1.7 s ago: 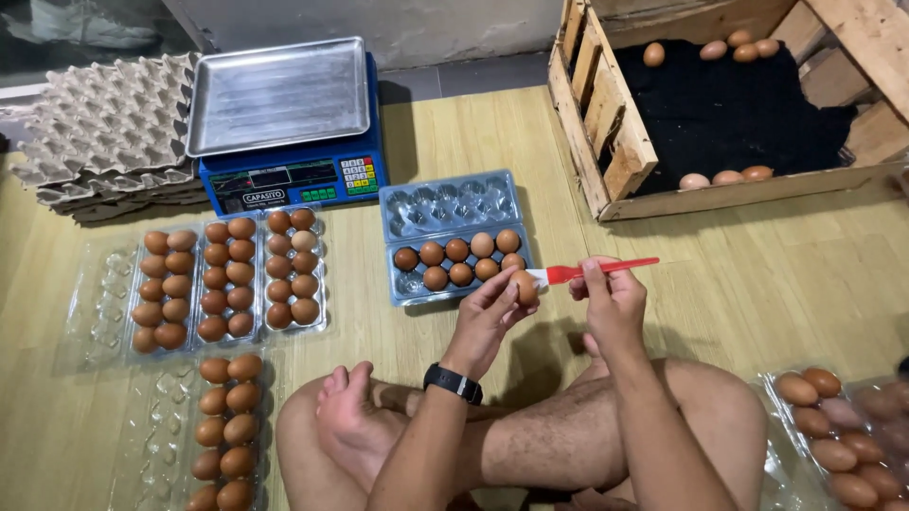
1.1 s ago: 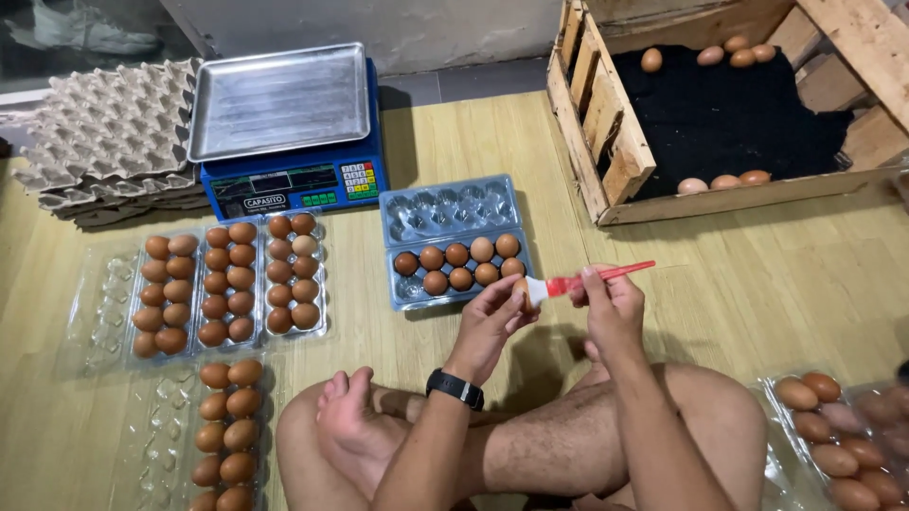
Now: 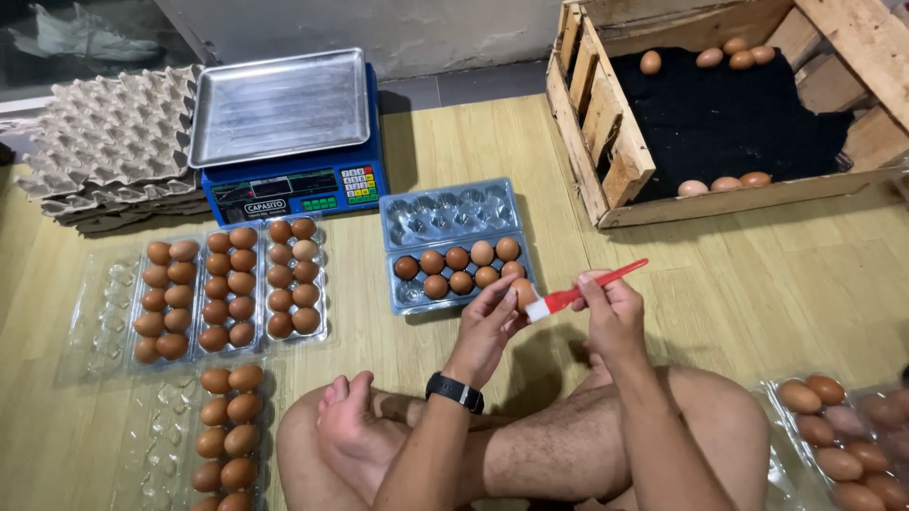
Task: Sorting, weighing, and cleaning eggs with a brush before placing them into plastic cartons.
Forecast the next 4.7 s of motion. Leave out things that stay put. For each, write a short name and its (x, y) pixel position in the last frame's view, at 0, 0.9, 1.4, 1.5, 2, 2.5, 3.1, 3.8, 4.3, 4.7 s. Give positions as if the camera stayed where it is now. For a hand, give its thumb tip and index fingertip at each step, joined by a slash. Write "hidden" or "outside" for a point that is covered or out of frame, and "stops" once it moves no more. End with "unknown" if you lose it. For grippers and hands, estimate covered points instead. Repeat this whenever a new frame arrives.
red brush with white bristles: (587, 288) (585, 284) (579, 285) (589, 274) (593, 281) (582, 288) (588, 275) (591, 281) (625, 312) (668, 376)
brown egg: (523, 295) (522, 294) (523, 292) (525, 294) (522, 290) (520, 288) (523, 292) (527, 296) (537, 325) (554, 367)
left hand: (513, 290)/(516, 272) (514, 291)/(515, 272) (516, 291)/(518, 269) (516, 290)/(517, 270) (510, 289)/(514, 269) (516, 290)/(514, 269) (513, 289)/(516, 268) (517, 292)/(520, 271) (523, 325)/(529, 293) (547, 373)/(551, 328)
right hand: (586, 275)/(576, 282) (578, 276)/(572, 281) (577, 275)/(568, 281) (583, 271)/(573, 277) (585, 274)/(576, 278) (581, 275)/(572, 281) (581, 270)/(577, 272) (584, 275)/(577, 276) (628, 310)/(608, 309) (663, 367)/(639, 366)

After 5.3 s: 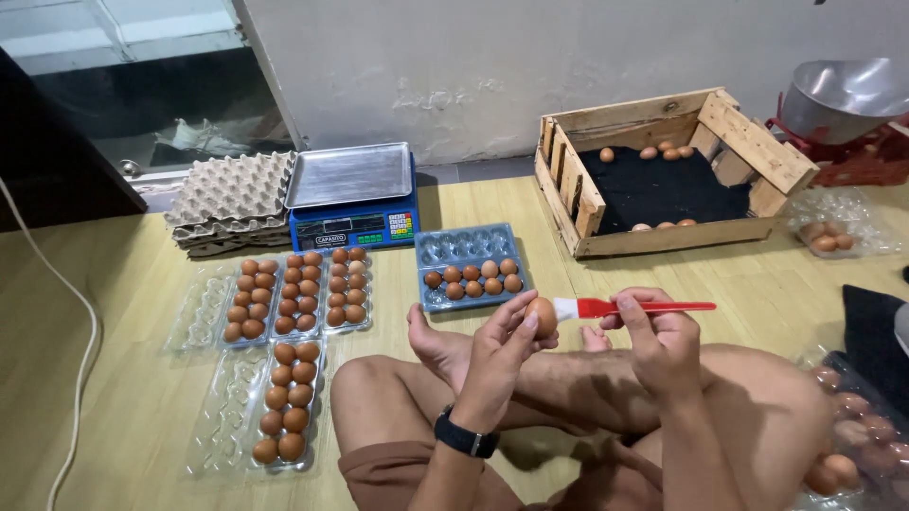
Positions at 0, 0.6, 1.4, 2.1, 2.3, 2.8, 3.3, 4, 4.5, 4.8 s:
red brush with white bristles: (632, 307) (653, 333) (586, 278) (539, 263) stops
brown egg: (541, 317) (558, 334) (521, 292) (491, 260) (485, 261) (487, 265) stops
left hand: (535, 317)/(535, 290) (553, 333)/(556, 308) (516, 288)/(514, 278) (488, 253)/(493, 252) (482, 255)/(485, 254) (481, 259)/(483, 253) (484, 260)/(486, 254) stops
right hand: (624, 300)/(611, 308) (642, 327)/(629, 335) (574, 271)/(566, 283) (537, 255)/(532, 265) stops

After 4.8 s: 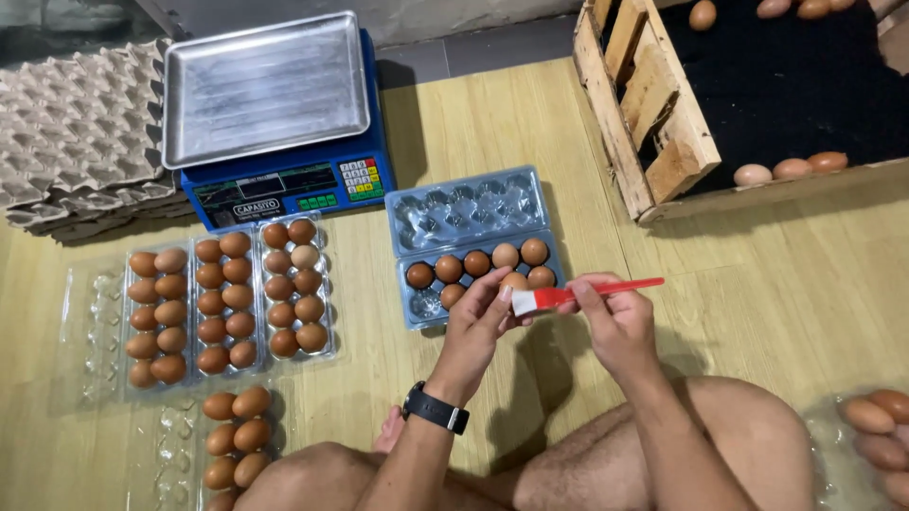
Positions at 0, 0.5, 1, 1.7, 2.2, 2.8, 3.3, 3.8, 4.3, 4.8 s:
red brush with white bristles: (587, 292) (591, 291) (599, 285) (593, 288) (591, 287) (587, 289) (600, 274) (599, 275) (605, 271) (599, 277)
right hand: (581, 281)/(570, 285) (582, 279)/(571, 285) (588, 277)/(573, 282) (587, 277)/(573, 283) (589, 277)/(573, 285) (586, 278)/(568, 288) (594, 266)/(580, 272) (594, 262)/(584, 278) (595, 258)/(583, 280) (586, 265)/(576, 285)

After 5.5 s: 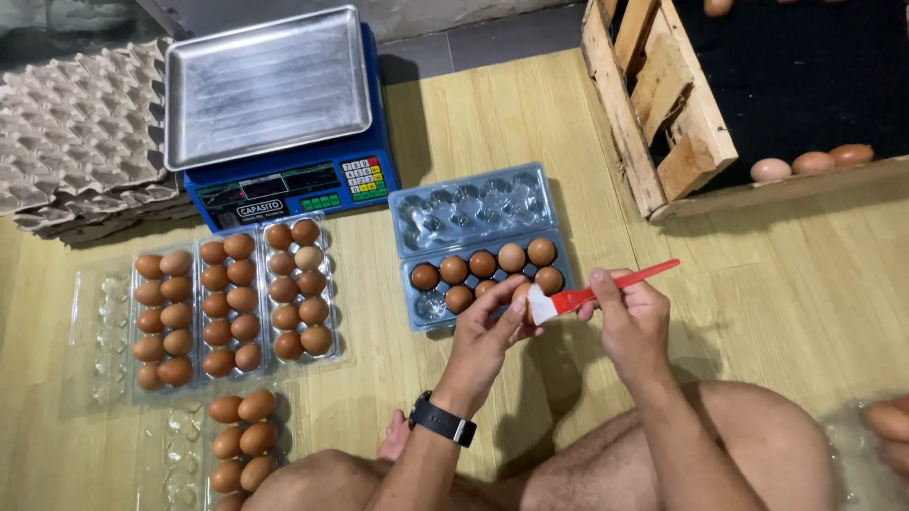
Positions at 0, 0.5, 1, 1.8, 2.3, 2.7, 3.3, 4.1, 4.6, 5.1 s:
left hand: (523, 299)/(524, 275) (521, 297)/(524, 274) (533, 308)/(520, 277) (531, 307)/(522, 275) (540, 322)/(519, 289) (534, 311)/(526, 280) (523, 303)/(518, 273) (509, 292)/(519, 268) (515, 297)/(524, 272) (520, 301)/(530, 277)

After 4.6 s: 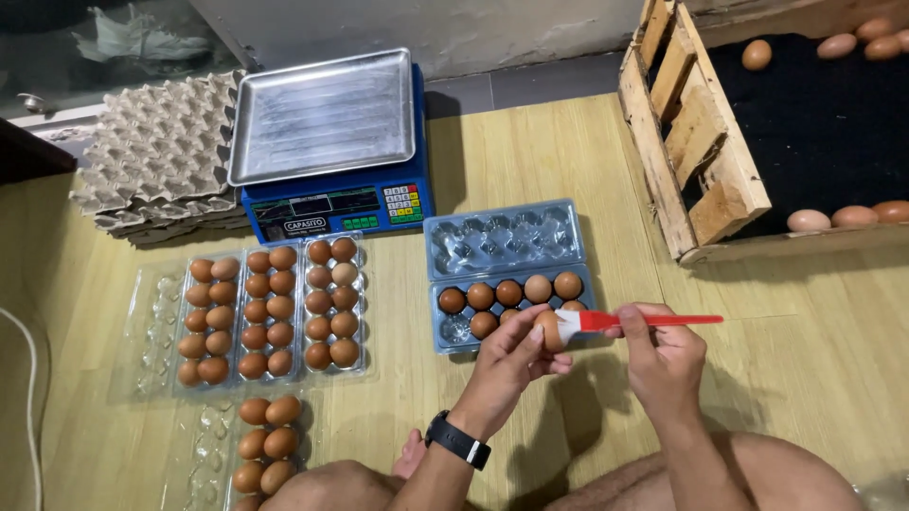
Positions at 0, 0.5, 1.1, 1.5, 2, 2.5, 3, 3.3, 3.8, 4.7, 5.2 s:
red brush with white bristles: (638, 321) (636, 321) (637, 321) (625, 337) (623, 336) (654, 317) (692, 310) (656, 294) (615, 306) (657, 312) (653, 313)
brown egg: (550, 331) (556, 339) (548, 330) (548, 335) (541, 344) (466, 324) (479, 341) (480, 358) stops
clear plastic carton of eggs: (507, 275) (507, 275) (507, 275) (507, 275) (507, 275) (507, 275) (507, 275) (507, 275) (517, 275) (539, 283) (539, 285)
left hand: (539, 329)/(550, 306) (544, 333)/(555, 311) (541, 332)/(548, 306) (549, 337)/(553, 310) (545, 334)/(541, 310) (470, 315)/(447, 302) (446, 321)/(436, 315) (452, 327)/(442, 324) (443, 319)/(438, 320) (465, 337)/(465, 345) (464, 334)/(461, 344)
right hand: (624, 310)/(615, 318) (621, 312)/(610, 321) (621, 314)/(610, 327) (615, 319)/(604, 339) (615, 318)/(605, 335) (646, 303)/(633, 316) (691, 290)/(658, 301) (641, 290)/(634, 290) (594, 305)/(599, 300) (628, 318)/(629, 313) (627, 320)/(624, 319)

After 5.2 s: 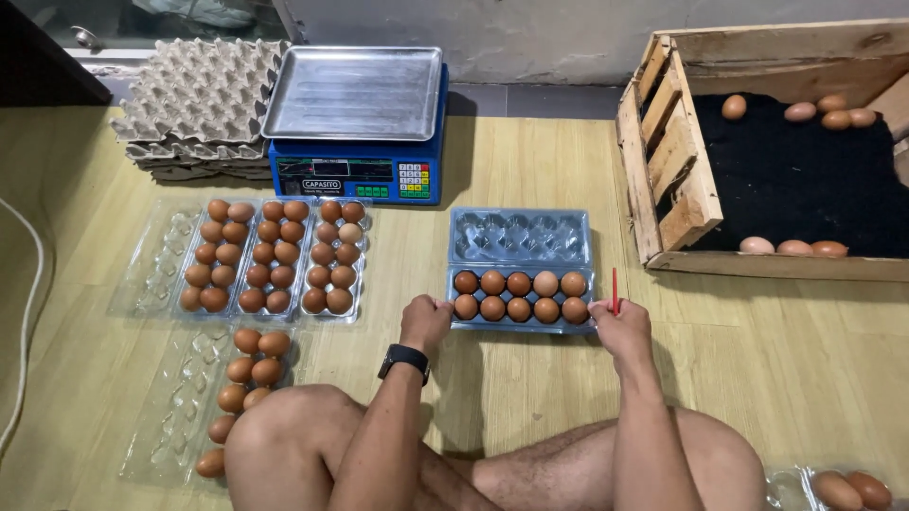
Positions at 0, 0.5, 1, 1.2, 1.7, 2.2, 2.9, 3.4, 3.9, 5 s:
red brush with white bristles: (615, 305) (616, 309) (617, 308) (617, 309) (615, 312) (619, 311) (617, 314) (630, 321) (655, 261) (222, 306)
brown egg: (466, 307) (466, 307) (466, 307) (466, 307) (466, 307) (466, 307) (458, 316) (456, 331) (380, 339) (118, 478)
clear plastic carton of eggs: (520, 270) (519, 267) (521, 269) (521, 269) (520, 270) (520, 274) (520, 275) (521, 280) (503, 255) (151, 405)
left hand: (447, 303)/(442, 314) (450, 287)/(444, 275) (450, 285)/(445, 275) (450, 286)/(447, 277) (449, 286)/(446, 276) (451, 283)/(450, 295) (449, 275)/(446, 292) (452, 285)/(453, 296) (378, 277)/(377, 300) (134, 478)/(148, 490)
right hand: (592, 308)/(589, 308) (590, 304)/(589, 308) (592, 303)/(590, 306) (591, 303)/(589, 306) (590, 304)/(589, 306) (590, 301)/(596, 297) (593, 301)/(593, 295) (604, 305)/(604, 299) (611, 249)/(618, 248) (217, 313)/(208, 316)

